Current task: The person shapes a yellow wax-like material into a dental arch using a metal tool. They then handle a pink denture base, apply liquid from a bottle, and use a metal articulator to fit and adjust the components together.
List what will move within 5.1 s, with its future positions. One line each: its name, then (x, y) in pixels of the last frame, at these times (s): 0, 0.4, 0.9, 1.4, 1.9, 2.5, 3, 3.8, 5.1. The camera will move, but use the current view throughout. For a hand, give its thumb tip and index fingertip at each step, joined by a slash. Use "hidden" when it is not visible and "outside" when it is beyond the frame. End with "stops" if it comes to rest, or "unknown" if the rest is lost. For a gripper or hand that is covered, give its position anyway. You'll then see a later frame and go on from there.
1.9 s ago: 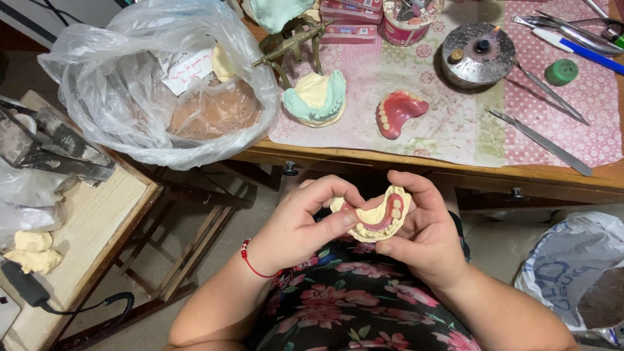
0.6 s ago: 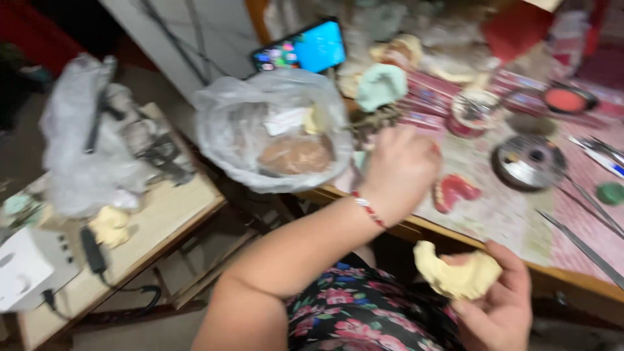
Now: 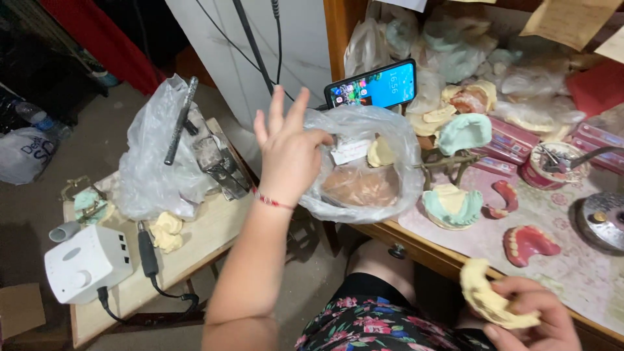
yellow plaster dental cast: (492, 300) (369, 194) (338, 163) (332, 162) (335, 252) hidden hidden hidden hidden
clear plastic bag with contents: (359, 166) (353, 159) (333, 170) (316, 154) (330, 190) outside outside outside outside
left hand: (317, 145)/(335, 147) (313, 150)/(338, 119) (266, 158)/(295, 144) (255, 183)/(235, 151) (189, 170)/(216, 98) (345, 314)/(348, 306) (357, 341)/(406, 296) (361, 308)/(344, 310) outside
right hand: (484, 329)/(510, 309) (365, 218)/(377, 200) (340, 178)/(348, 171) (373, 184)/(384, 174) (458, 252)/(449, 232) outside outside outside outside

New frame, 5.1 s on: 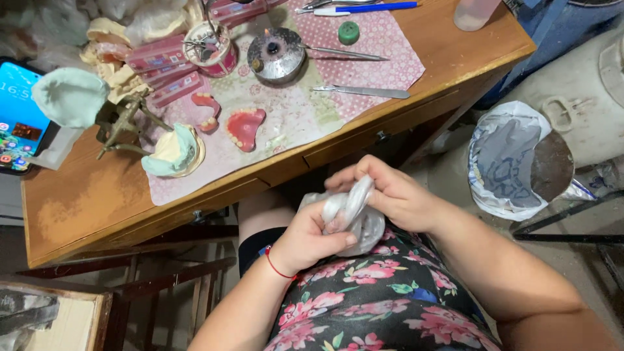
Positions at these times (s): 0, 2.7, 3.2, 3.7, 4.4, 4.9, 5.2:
pink upper denture: (245, 127) (245, 127) (245, 127) (245, 127) (238, 135) (231, 131) (178, 154)
articulator upper half with green cast: (74, 99) (74, 99) (74, 99) (74, 99) (83, 110) (82, 116) outside
articulator base with green and yellow cast: (168, 147) (168, 147) (168, 147) (168, 147) (157, 155) (153, 158) (69, 210)
left hand: (358, 238)/(334, 230) (380, 241)/(386, 232) (298, 243)/(308, 230) (199, 246)/(207, 232) (124, 132)/(51, 78) (107, 120)/(73, 101) (13, 185)/outside

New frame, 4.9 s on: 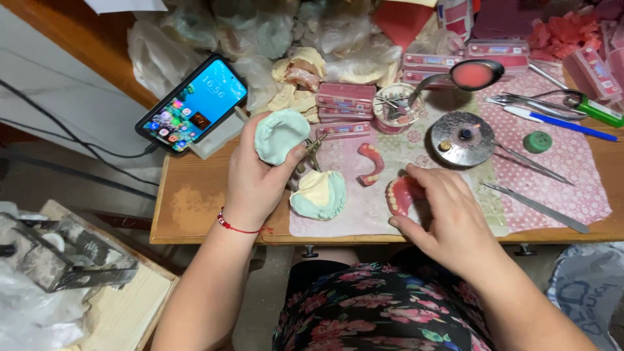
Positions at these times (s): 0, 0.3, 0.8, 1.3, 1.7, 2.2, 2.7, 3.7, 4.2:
pink upper denture: (402, 195) (364, 203) (205, 191) (194, 194) (194, 194) (194, 194) (194, 194) (197, 200) (315, 245)
articulator upper half with green cast: (284, 138) (195, 182) (98, 293) (90, 308) (207, 278) (267, 297) (129, 282) (177, 260) (306, 215)
articulator base with green and yellow cast: (318, 191) (259, 222) (201, 299) (187, 307) (269, 312) (302, 290) (268, 170) (267, 161) (267, 161)
left hand: (301, 148)/(275, 119) (216, 186)/(171, 160) (122, 293)/(55, 274) (114, 312)/(38, 296) (210, 305)/(166, 270) (236, 328)/(240, 288) (119, 294)/(94, 270) (167, 286)/(137, 262) (314, 254)/(281, 204)
right hand: (394, 220)/(409, 170) (350, 229)/(362, 182) (208, 228)/(217, 175) (248, 290)/(223, 268) (257, 267)/(242, 271) (268, 242)/(264, 264) (257, 113)/(258, 140) (198, 195)/(213, 187) (328, 239)/(332, 220)

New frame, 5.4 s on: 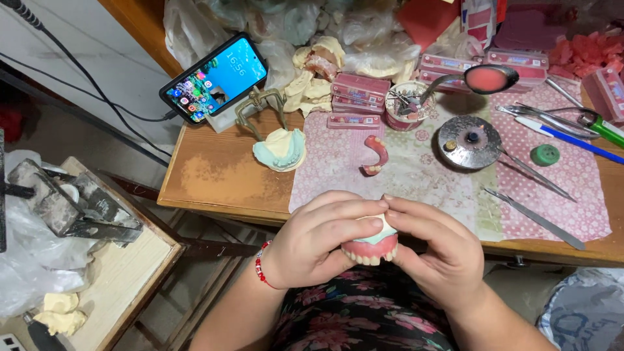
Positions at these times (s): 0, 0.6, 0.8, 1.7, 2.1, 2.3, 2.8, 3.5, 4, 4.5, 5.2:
narrow pink lower denture: (377, 155) (377, 155) (377, 155) (368, 156) (317, 148) (317, 150) (318, 144) stops
pink upper denture: (370, 250) (374, 228) (367, 225) (294, 222) (238, 227) (254, 215) (391, 171) (373, 174) (381, 146) (425, 151) (414, 149)
articulator upper half with green cast: (372, 230) (374, 212) (361, 211) (316, 223) (258, 225) (280, 214) (407, 179) (410, 187) stops
translucent squeeze bottle with nozzle: hidden hidden hidden hidden hidden outside outside (623, 224) (604, 217) (445, 192) (444, 187)
left hand: (365, 253)/(378, 226) (357, 234)/(365, 196) (353, 233)/(355, 206) (302, 219)/(305, 195) (240, 225)/(243, 196) (260, 215)/(262, 194) (374, 176)/(360, 172) (357, 192)/(362, 176) (359, 168)/(357, 158) (388, 155)/(394, 151) (381, 150)/(380, 157)
right hand: (385, 245)/(390, 217) (378, 235)/(411, 198) (363, 233)/(400, 182) (364, 187)/(359, 168) (320, 171)/(326, 140) (326, 186)/(333, 141) outside (621, 227)/(611, 218) (569, 223)/outside (418, 217)/(461, 172) (419, 202)/(457, 172)

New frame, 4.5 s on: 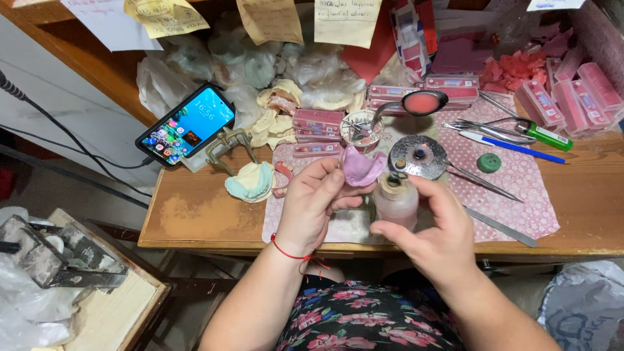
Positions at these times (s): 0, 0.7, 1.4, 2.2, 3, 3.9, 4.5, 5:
pink upper denture: (362, 168) (355, 168) (360, 172) (345, 167) stops
translucent squeeze bottle with nozzle: (396, 202) (394, 197) (386, 202) (398, 198) (398, 198) (400, 205) (377, 204) (378, 205)
left hand: (342, 174)/(349, 170) (335, 170)/(338, 176) (342, 177)/(343, 178) (321, 168)/(331, 170) (321, 173)/(332, 174) (317, 172)/(328, 172) (322, 175)/(327, 175) (325, 176)/(329, 178)
right hand: (377, 227)/(409, 183) (376, 214)/(404, 183) (368, 215)/(394, 185) (382, 211)/(407, 176) (383, 209)/(405, 182) (384, 215)/(407, 190) (367, 223)/(385, 185) (366, 220)/(381, 187)

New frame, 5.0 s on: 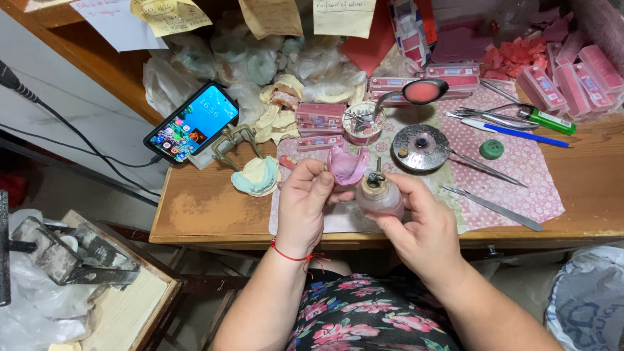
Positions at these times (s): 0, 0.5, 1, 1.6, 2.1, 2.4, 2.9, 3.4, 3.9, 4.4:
pink upper denture: (347, 166) (348, 168) (355, 171) (343, 169) (341, 173) (337, 174) (340, 171) (348, 169) (358, 174) (363, 177)
translucent squeeze bottle with nozzle: (379, 197) (396, 190) (392, 192) (412, 192) (449, 187) (476, 183) (446, 179) (445, 187) (394, 202) (392, 198)
left hand: (327, 170)/(331, 172) (326, 170)/(332, 172) (337, 178)/(338, 178) (324, 175)/(328, 176) (320, 180)/(327, 180) (316, 181)/(321, 181) (322, 177)/(327, 178) (328, 174)/(334, 176) (340, 182)/(338, 183) (350, 190)/(345, 189)
right hand: (368, 212)/(382, 179) (387, 202)/(401, 173) (386, 203)/(397, 175) (407, 202)/(417, 167) (422, 210)/(449, 171) (452, 193)/(474, 169) (443, 183)/(456, 162) (450, 191)/(454, 164) (386, 227)/(402, 187) (382, 222)/(399, 183)

